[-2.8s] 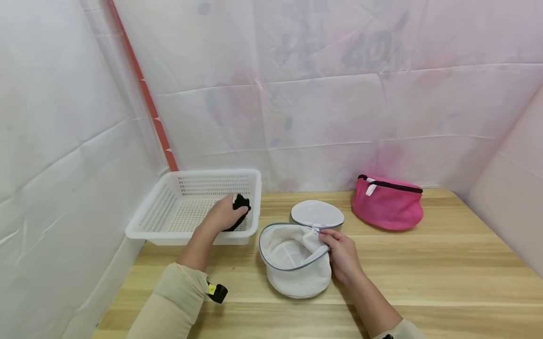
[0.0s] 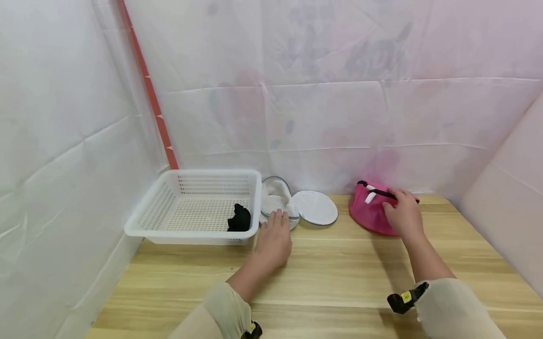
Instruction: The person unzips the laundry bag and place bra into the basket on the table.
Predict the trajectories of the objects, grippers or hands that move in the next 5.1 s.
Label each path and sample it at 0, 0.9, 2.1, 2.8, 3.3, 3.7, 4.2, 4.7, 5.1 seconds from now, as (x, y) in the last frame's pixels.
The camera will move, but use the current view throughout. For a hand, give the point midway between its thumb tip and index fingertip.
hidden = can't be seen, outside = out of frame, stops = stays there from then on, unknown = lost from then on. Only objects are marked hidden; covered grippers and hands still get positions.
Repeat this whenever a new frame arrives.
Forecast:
pink mesh laundry bag: (378, 209) (359, 251) (304, 255) (302, 254) (303, 255) (302, 256) (300, 259) stops
left hand: (295, 225) (301, 237) (300, 244) (302, 249) (301, 250) (302, 247) (304, 242) (298, 239) (295, 237)
right hand: (399, 196) (384, 241) (305, 247) (307, 243) (316, 235) (313, 237) (306, 241) (310, 239) (313, 238)

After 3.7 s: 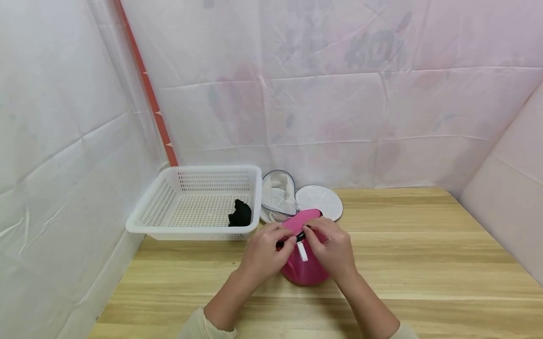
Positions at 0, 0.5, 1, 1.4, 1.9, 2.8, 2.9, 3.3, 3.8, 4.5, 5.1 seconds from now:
left hand: (303, 240) (305, 236) (299, 233) (296, 231) (307, 236) (302, 233) (301, 233) (297, 230) (309, 235) (304, 233) (300, 230)

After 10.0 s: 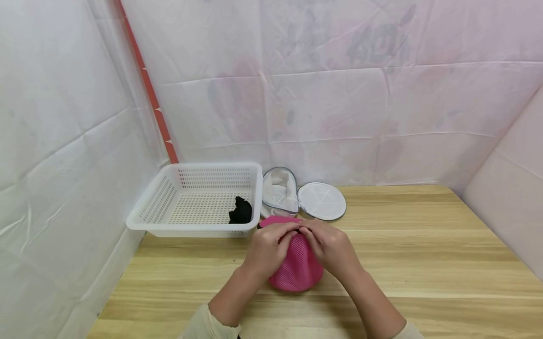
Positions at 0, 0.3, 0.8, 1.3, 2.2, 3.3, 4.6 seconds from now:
right hand: (309, 231) (312, 229) (317, 228) (310, 230) (312, 230) (317, 227) (321, 225)

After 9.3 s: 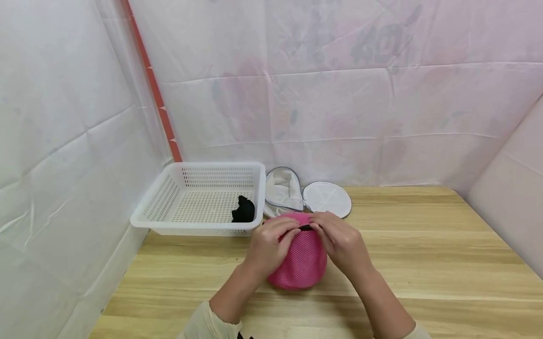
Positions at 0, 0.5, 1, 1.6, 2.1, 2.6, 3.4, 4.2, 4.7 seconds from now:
right hand: (320, 226) (322, 225) (313, 231) (326, 222) (320, 225) (315, 228) (331, 218) (337, 216) (321, 233)

